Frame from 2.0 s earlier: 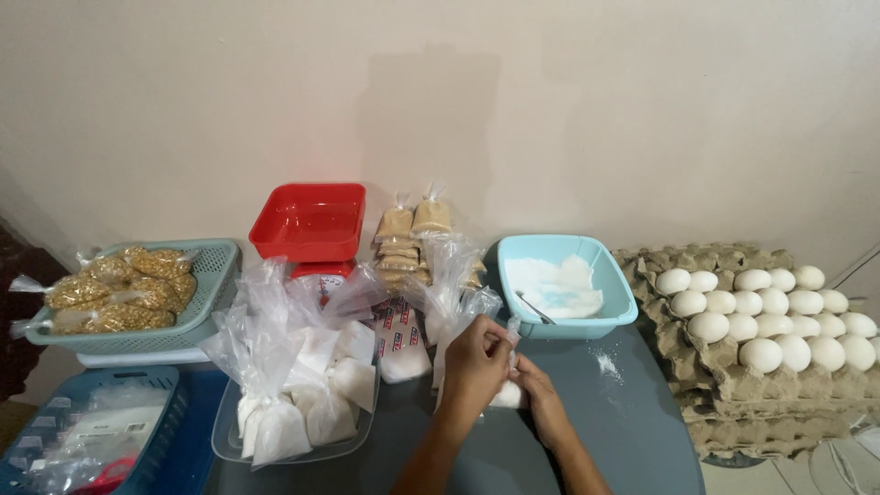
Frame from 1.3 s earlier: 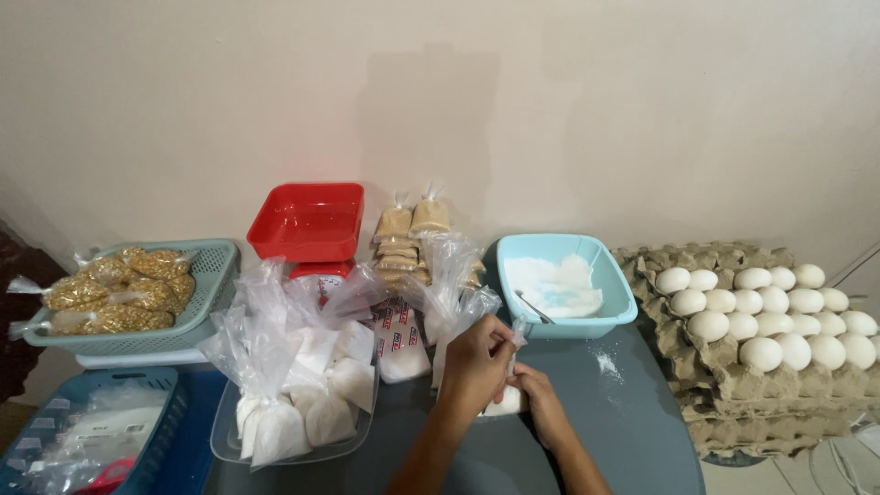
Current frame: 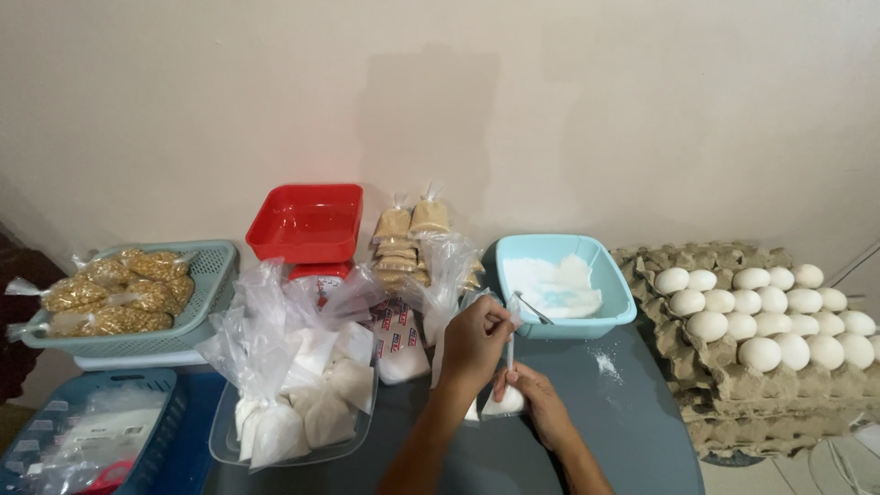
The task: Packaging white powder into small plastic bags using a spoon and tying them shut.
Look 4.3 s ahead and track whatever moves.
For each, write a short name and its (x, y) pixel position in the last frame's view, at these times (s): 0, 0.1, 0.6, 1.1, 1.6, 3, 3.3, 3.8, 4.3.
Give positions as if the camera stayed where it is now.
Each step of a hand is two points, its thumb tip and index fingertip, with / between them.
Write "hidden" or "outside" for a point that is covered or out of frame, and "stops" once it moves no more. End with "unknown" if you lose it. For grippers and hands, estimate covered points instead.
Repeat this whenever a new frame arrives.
small plastic bag of white powder: (505, 395) (507, 395) (505, 393) (511, 372) (516, 372) (522, 376) (532, 361) (528, 364) (532, 369)
left hand: (510, 323)/(509, 326) (513, 320)/(513, 324) (515, 314)/(508, 316) (498, 287)/(491, 290) (525, 345)/(511, 328) (531, 360)/(529, 350) (537, 363)/(525, 346) (534, 364)/(532, 351) (529, 356)/(534, 363)
right hand: (508, 372)/(499, 397) (510, 370)/(502, 396) (508, 369)/(494, 391) (505, 376)/(495, 360) (510, 372)/(504, 361) (529, 379)/(520, 377) (538, 365)/(533, 361) (543, 365)/(541, 355) (545, 362)/(536, 363)

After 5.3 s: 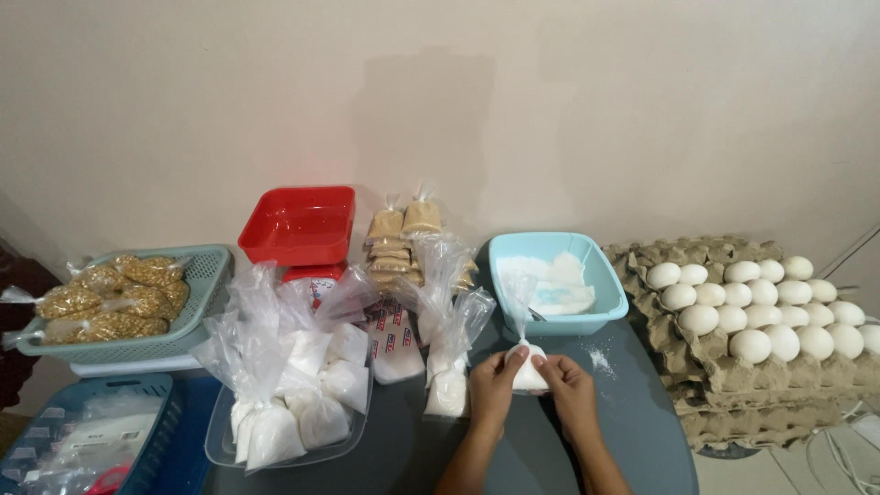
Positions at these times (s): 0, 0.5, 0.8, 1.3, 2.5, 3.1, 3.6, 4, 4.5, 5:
small plastic bag of white powder: (527, 367) (522, 366) (522, 365) (521, 368) (527, 367) (530, 363) (536, 350) (533, 352) (522, 361) (489, 377)
left hand: (522, 348)/(526, 361) (519, 347)/(523, 356) (518, 346)/(522, 359) (517, 343)/(521, 352) (521, 349)/(519, 349) (527, 356)/(518, 380) (528, 358)/(532, 351) (525, 359)/(530, 355) (525, 355)/(525, 352) (495, 371)/(483, 355)
right hand: (537, 358)/(535, 369) (523, 373)/(526, 360) (523, 372)/(526, 359) (519, 381)/(523, 359) (538, 355)/(536, 361) (544, 352)/(540, 358) (539, 359)/(544, 343) (536, 359)/(541, 343) (526, 369)/(530, 347) (530, 369)/(523, 351)

